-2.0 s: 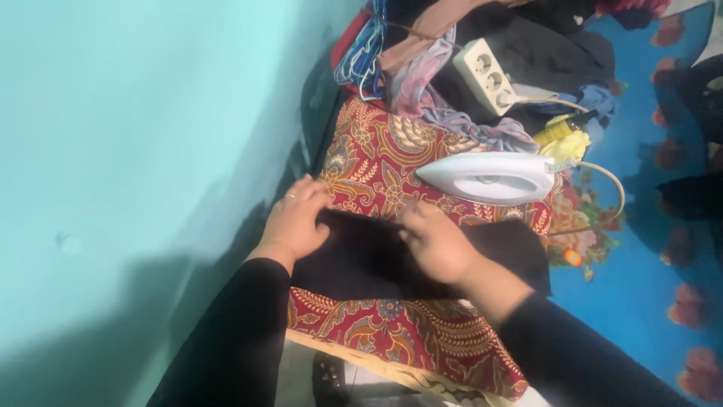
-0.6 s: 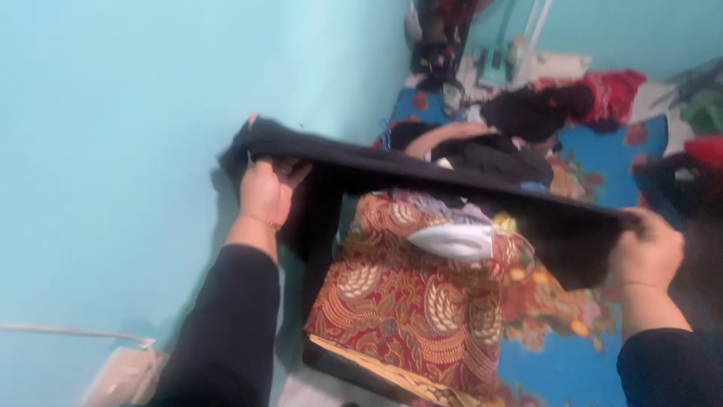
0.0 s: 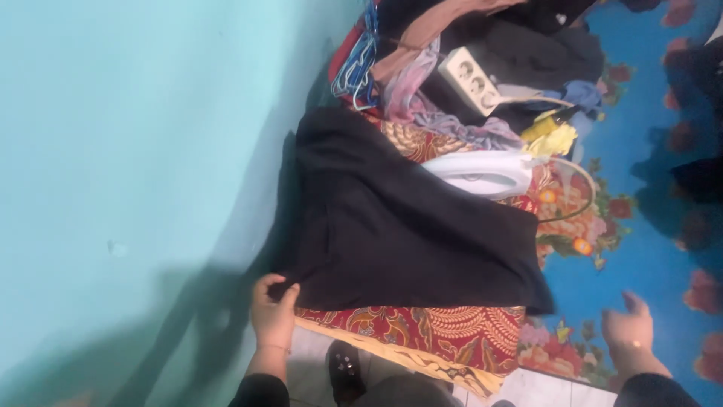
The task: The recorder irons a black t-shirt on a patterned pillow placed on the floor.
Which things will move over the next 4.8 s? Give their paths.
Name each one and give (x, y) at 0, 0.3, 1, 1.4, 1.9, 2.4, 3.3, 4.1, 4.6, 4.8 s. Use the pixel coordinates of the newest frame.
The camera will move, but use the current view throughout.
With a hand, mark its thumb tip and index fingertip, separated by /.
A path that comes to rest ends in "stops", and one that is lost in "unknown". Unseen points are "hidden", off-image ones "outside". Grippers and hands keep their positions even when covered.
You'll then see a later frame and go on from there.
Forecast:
black garment: (401, 232) (374, 224) (326, 212) (285, 203) (285, 203) (285, 203) (357, 221) (369, 247) (375, 257) (375, 257)
white electric iron: (483, 174) (483, 174) (475, 186) (421, 235) (404, 222) (372, 236) (410, 274) (446, 231) (406, 244) (391, 242)
left hand: (297, 289)/(284, 279) (290, 276)/(280, 268) (290, 249)/(286, 255) (299, 255)/(282, 252) (298, 255)/(286, 257) (297, 255)/(286, 256) (303, 256)/(281, 261) (348, 274)/(329, 239) (348, 281)/(312, 240) (344, 277)/(303, 242)
right hand: (608, 308)/(624, 293) (532, 204)/(542, 185) (479, 186)/(500, 173) (416, 231)/(439, 221) (395, 211)/(424, 211) (365, 234)/(389, 223) (402, 276)/(424, 257) (439, 226)/(463, 218) (400, 246)/(421, 230) (384, 240)/(407, 227)

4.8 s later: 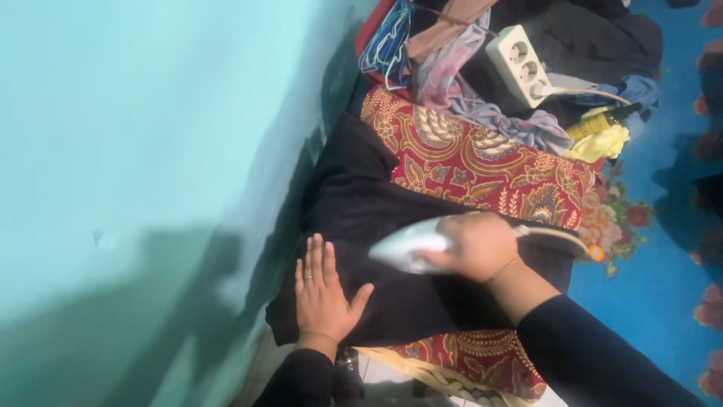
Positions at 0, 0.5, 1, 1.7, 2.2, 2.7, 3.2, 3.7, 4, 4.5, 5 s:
white electric iron: (427, 246) (408, 230) (454, 262) (495, 274) (541, 252) (501, 231) (456, 214) (486, 234) (481, 256) (457, 306) (517, 182)
left hand: (369, 283)/(323, 242) (371, 282)/(322, 240) (372, 281)/(331, 239) (367, 279)/(329, 238) (367, 279)/(332, 240) (362, 278)/(328, 239) (362, 279)/(329, 239) (362, 275)/(328, 236) (363, 274)/(330, 236) (360, 273)/(330, 234) (362, 268)/(332, 229)
right hand: (421, 245)/(447, 230) (399, 232)/(428, 221) (450, 269)/(466, 248) (487, 287)/(506, 260) (542, 245)/(577, 240) (491, 224)/(517, 215) (446, 207)/(473, 201) (481, 225)/(511, 221) (472, 254)/(498, 242) (449, 313)/(468, 291) (512, 181)/(544, 172)

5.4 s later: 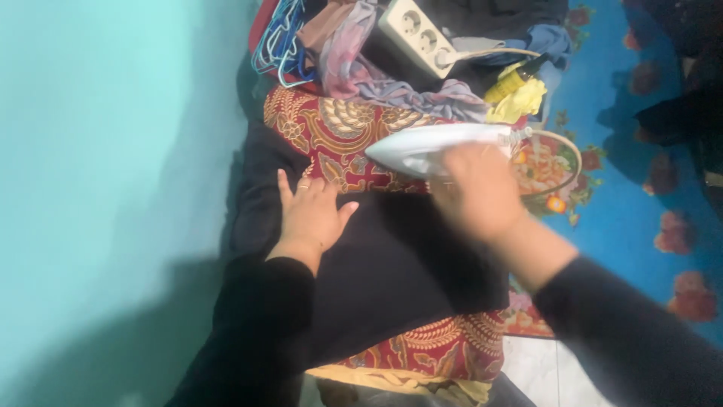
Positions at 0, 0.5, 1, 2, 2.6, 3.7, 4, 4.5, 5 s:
black garment: (361, 266) (344, 261) (390, 253) (380, 267) (326, 260) stops
white electric iron: (441, 150) (441, 150) (441, 150) (441, 150) (438, 153) (400, 271) (407, 262) (406, 282) (403, 279)
left hand: (355, 199)/(337, 178) (212, 224)/(197, 219) (303, 322)/(293, 311) (325, 248)/(299, 208) (291, 278)/(246, 261) stops
right hand: (432, 180)/(436, 162) (483, 243)/(481, 220) (543, 215)/(535, 211) (477, 312)/(475, 300) (438, 142)/(457, 130) (392, 277)/(419, 250) (400, 267)/(430, 245) (402, 296)/(423, 268) (401, 297)/(420, 268)

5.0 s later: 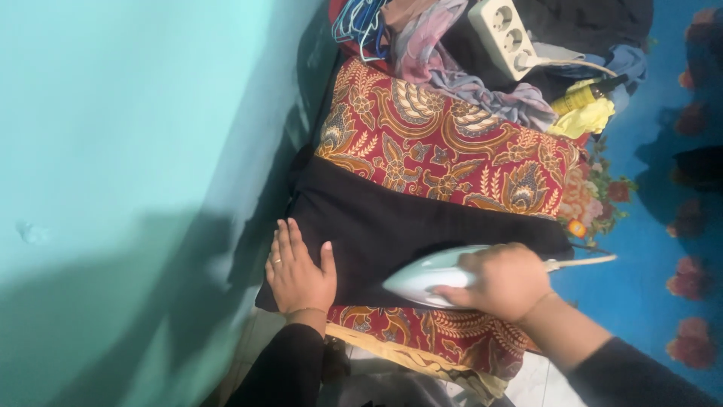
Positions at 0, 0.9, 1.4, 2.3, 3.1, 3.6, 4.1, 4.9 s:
black garment: (401, 237) (401, 237) (401, 237) (429, 267) (432, 256) (405, 267) stops
white electric iron: (444, 278) (464, 227) (456, 179) (490, 170) (490, 170) (490, 170) (473, 176) (458, 249)
left hand: (327, 246)/(288, 221) (325, 248)/(288, 222) (322, 248)/(287, 220) (351, 196)/(335, 185) (281, 297)/(286, 276) (340, 251)/(326, 214) (339, 259)/(308, 208) (338, 257)/(299, 206)
right hand: (441, 295)/(463, 272) (455, 230)/(485, 211) (450, 186)/(480, 171) (548, 281)/(536, 276) (569, 283)/(585, 262) (523, 229)/(552, 209) (468, 193)/(492, 168) (453, 253)/(473, 227)

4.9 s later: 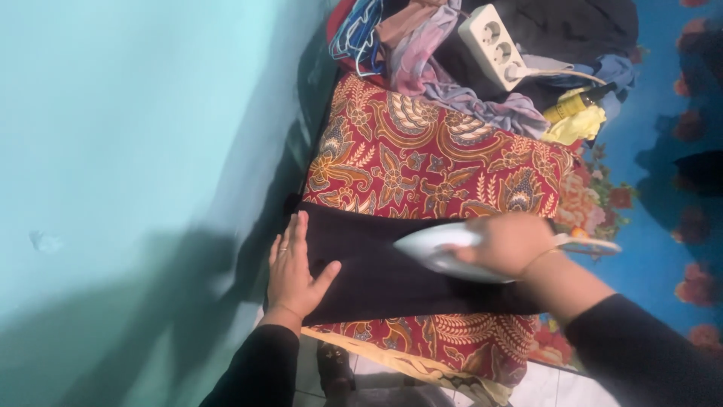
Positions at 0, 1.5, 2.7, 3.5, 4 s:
white electric iron: (455, 251) (424, 295) (519, 248) (440, 229) (427, 274)
left hand: (339, 262)/(300, 214) (339, 264)/(317, 220) (337, 263)/(313, 219) (338, 263)/(321, 228) (336, 262)/(322, 230)
right hand: (451, 254)/(469, 230) (424, 312)/(440, 285) (522, 247)/(548, 233) (436, 235)/(460, 213) (427, 284)/(441, 258)

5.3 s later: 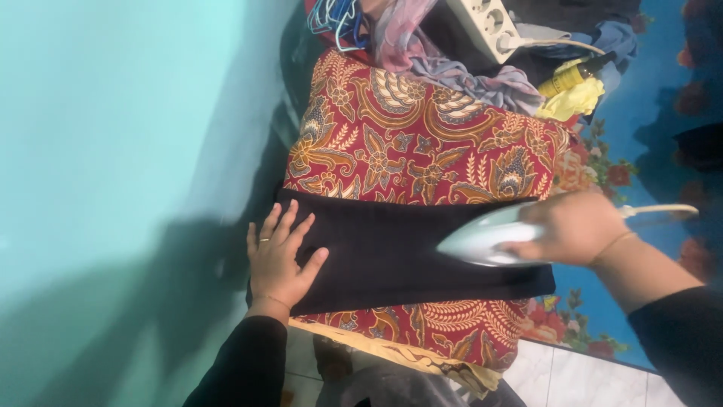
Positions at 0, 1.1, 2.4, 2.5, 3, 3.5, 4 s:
white electric iron: (499, 237) (459, 231) (470, 137) (470, 137) (470, 137) hidden hidden
left hand: (325, 250)/(312, 217) (325, 248)/(310, 215) (322, 307)/(328, 276) (322, 314)/(326, 274) (68, 260)/(88, 217) unknown
right hand: (508, 247)/(522, 219) (454, 234)/(475, 213) (361, 300)/(363, 258) (362, 281)/(367, 265) unknown

